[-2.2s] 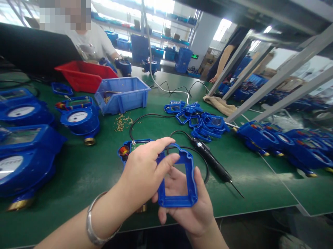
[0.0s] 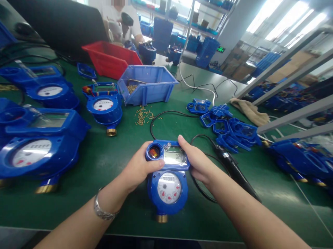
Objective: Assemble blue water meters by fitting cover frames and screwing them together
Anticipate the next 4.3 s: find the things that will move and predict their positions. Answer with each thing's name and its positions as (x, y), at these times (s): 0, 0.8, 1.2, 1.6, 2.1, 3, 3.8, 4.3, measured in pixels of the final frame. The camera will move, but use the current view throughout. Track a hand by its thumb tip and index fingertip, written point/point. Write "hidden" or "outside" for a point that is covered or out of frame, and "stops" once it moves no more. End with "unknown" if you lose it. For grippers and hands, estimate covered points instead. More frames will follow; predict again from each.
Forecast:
blue water meter: (168, 182) (167, 184) (166, 185) (165, 185) (165, 184) (164, 168) (162, 171) (154, 161)
blue cover frame with window: (168, 155) (168, 157) (167, 157) (165, 157) (165, 157) (164, 197) hidden hidden
right hand: (175, 136)/(166, 144) (175, 141)/(171, 147) (175, 139)/(167, 145) (176, 141)/(168, 145) (176, 141)/(169, 148) (176, 186)/(181, 169) (167, 185)/(165, 184) (151, 172)/(146, 167)

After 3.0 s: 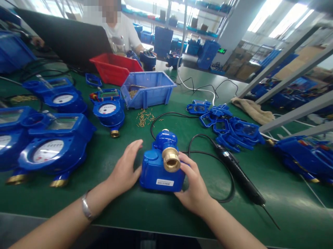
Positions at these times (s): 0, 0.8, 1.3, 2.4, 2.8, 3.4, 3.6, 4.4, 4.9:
blue water meter: (163, 165) (159, 167) (152, 158) (138, 150) stops
small brass screw: hidden hidden hidden hidden (155, 148) (158, 139) hidden hidden hidden
small brass screw: hidden hidden hidden hidden hidden hidden hidden (162, 144) (154, 165)
left hand: (145, 161)/(146, 145) (158, 166)/(163, 162) (150, 155)/(157, 161) (133, 145)/(140, 146) (132, 145)/(136, 149) (133, 146)/(139, 147) (133, 145)/(135, 149) (133, 149)/(134, 150) (133, 151)/(136, 150)
right hand: (174, 182)/(177, 164) (163, 178)/(162, 178) (148, 167)/(144, 162) (160, 124)/(162, 121) (158, 148)/(156, 149) (157, 139)/(158, 137) (162, 125)/(163, 124) (164, 144)/(160, 143) (160, 167)/(154, 173)

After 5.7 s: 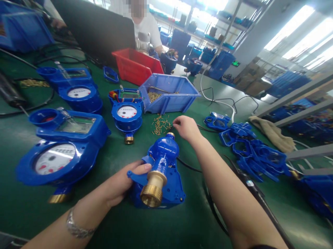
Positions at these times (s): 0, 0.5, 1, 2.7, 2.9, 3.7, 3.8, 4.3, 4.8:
blue water meter: (160, 172) (159, 173) (164, 176) (180, 198) (180, 197) (182, 201) (182, 201) (185, 202) (180, 202)
black electric screwdriver: (255, 194) (255, 194) (255, 194) hidden hidden (273, 173) (265, 171) (289, 192) hidden
small brass screw: hidden (170, 124) (189, 203) hidden hidden hidden hidden hidden hidden
left hand: (153, 164)/(160, 163) (153, 164)/(159, 165) (161, 171)/(163, 175) (176, 191)/(177, 190) (177, 190)/(179, 188) (181, 192)/(173, 180) (181, 192)/(173, 180) (180, 199)/(177, 183) (178, 201)/(177, 190)
right hand: (175, 126)/(174, 125) (168, 123)/(170, 122) (194, 201)/(189, 202) unknown

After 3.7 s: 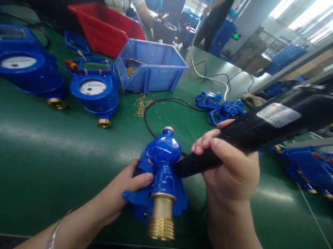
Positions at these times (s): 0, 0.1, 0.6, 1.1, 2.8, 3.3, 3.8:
blue water meter: (160, 180) (160, 180) (162, 181) (159, 182) (151, 227) (162, 186) (169, 182)
left hand: (156, 171)/(155, 160) (157, 172)/(155, 160) (153, 179)/(158, 162) (153, 181)/(159, 170) unknown

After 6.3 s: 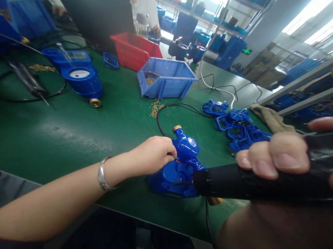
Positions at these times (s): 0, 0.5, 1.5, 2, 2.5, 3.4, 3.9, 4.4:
blue water meter: (181, 166) (181, 166) (180, 165) (180, 168) (182, 168) (182, 170) (191, 181) (182, 181)
blue cover frame with window: hidden hidden hidden hidden hidden hidden (182, 224) (181, 161)
black electric screwdriver: (261, 158) (268, 158) (227, 123) (237, 123) (246, 161) (254, 191) stops
left hand: (173, 156)/(176, 161) (173, 160)/(175, 166) (174, 166)/(168, 157) (174, 166)/(165, 157) (168, 167)/(161, 158) (214, 207)/(210, 175) (204, 131)/(192, 141) (185, 131)/(185, 149)

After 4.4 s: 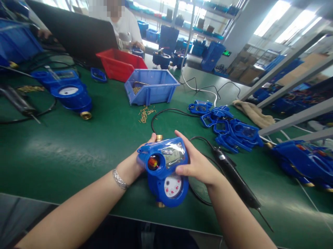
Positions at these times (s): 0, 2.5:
blue cover frame with window: (165, 156) (165, 140)
left hand: (166, 130)/(169, 145) (154, 197)/(172, 168)
right hand: (172, 170)/(173, 134) (144, 194)/(161, 163)

